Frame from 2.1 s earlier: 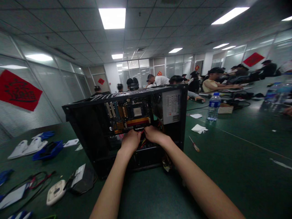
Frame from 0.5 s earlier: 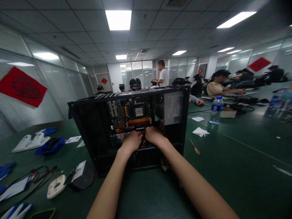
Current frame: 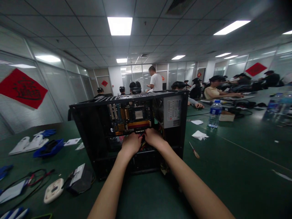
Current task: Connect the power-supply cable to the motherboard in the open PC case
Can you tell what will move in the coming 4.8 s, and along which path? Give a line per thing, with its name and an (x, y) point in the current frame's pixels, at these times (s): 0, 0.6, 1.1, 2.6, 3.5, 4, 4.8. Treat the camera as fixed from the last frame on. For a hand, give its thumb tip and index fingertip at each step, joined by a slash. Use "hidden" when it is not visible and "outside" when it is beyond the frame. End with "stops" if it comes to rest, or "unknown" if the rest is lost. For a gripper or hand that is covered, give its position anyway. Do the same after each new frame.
black 24-pin power connector with colored wires: (141, 133) (142, 133) (141, 133) (140, 132) (141, 136) (145, 140) (141, 134)
left hand: (141, 137)/(140, 140) (142, 137)/(141, 141) (142, 138)/(137, 141) (138, 137)/(139, 137) (141, 142)/(142, 142) (144, 141)/(143, 145) (142, 163)/(143, 164)
right hand: (146, 136)/(146, 136) (146, 135)/(146, 136) (146, 136)/(146, 137) (141, 134)/(142, 137) (142, 139)/(143, 141) (147, 145)/(147, 145) (137, 118)/(137, 128)

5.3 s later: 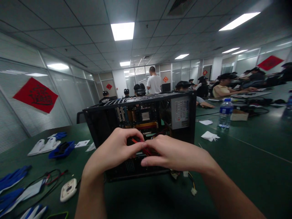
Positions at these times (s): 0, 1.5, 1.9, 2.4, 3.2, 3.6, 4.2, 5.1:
black 24-pin power connector with colored wires: (142, 145) (157, 127) (153, 128) (153, 129) (162, 122) (165, 119) (162, 120) (165, 124)
left hand: (147, 145)/(145, 145) (153, 141)/(157, 120) (151, 137)/(153, 125) (151, 136)/(152, 122) (158, 128)/(159, 119) (167, 126)/(163, 124) (165, 127)/(164, 128) (164, 132)/(164, 140)
right hand: (140, 164)/(144, 160) (156, 117)/(138, 129) (154, 113)/(136, 128) (156, 112)/(135, 128) (169, 106)/(140, 121) (176, 102)/(147, 112) (176, 104)/(145, 111) (181, 113)/(153, 122)

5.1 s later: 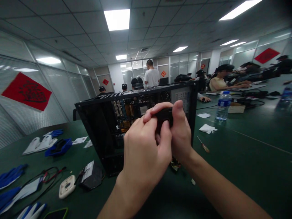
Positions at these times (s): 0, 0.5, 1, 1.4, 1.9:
black 24-pin power connector with colored wires: (165, 116) (185, 130) (165, 128) (158, 126) (156, 125)
left hand: (164, 124)/(164, 133) (201, 135)/(174, 134) (177, 132)/(160, 128) (169, 128)/(151, 135) (167, 125)/(152, 133)
right hand: (185, 102)/(152, 114) (167, 127)/(161, 120) unknown

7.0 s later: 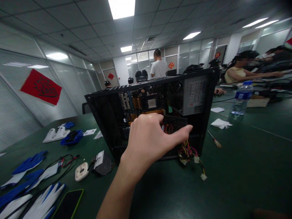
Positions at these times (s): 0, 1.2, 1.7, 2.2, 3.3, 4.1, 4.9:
black 24-pin power connector with colored wires: (176, 121) (177, 123) (176, 122) (154, 111) (166, 100) (149, 118) (151, 120)
left hand: (191, 127)/(165, 137) (192, 129)/(166, 137) (192, 129)/(165, 137) (164, 113)/(150, 124) (166, 115)/(165, 115) (147, 126)/(148, 130) (150, 125)/(149, 129)

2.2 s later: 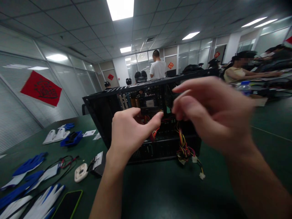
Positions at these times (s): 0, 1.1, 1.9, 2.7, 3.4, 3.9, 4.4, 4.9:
black 24-pin power connector with colored wires: (151, 113) (163, 102) (148, 119) (150, 121) stops
left hand: (160, 115)/(147, 126) (163, 116)/(162, 116) (146, 127)/(147, 131) (148, 126)/(148, 129) (149, 124)/(149, 128) stops
right hand: (170, 105)/(165, 99) (155, 105)/(155, 109) (148, 117)/(151, 121) (150, 120)/(156, 125) (153, 120)/(152, 125) stops

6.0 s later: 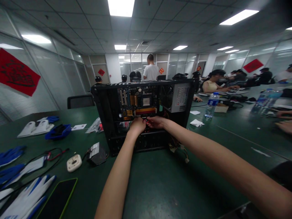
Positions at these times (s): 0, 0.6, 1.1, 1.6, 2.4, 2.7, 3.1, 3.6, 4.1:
right hand: (148, 118)/(148, 120) (146, 117)/(147, 121) (146, 117)/(147, 121) (151, 119)/(149, 122) (151, 120)/(150, 121) (151, 120)/(150, 121) (149, 117)/(149, 121) (150, 124)/(150, 126) (152, 127)/(151, 128)

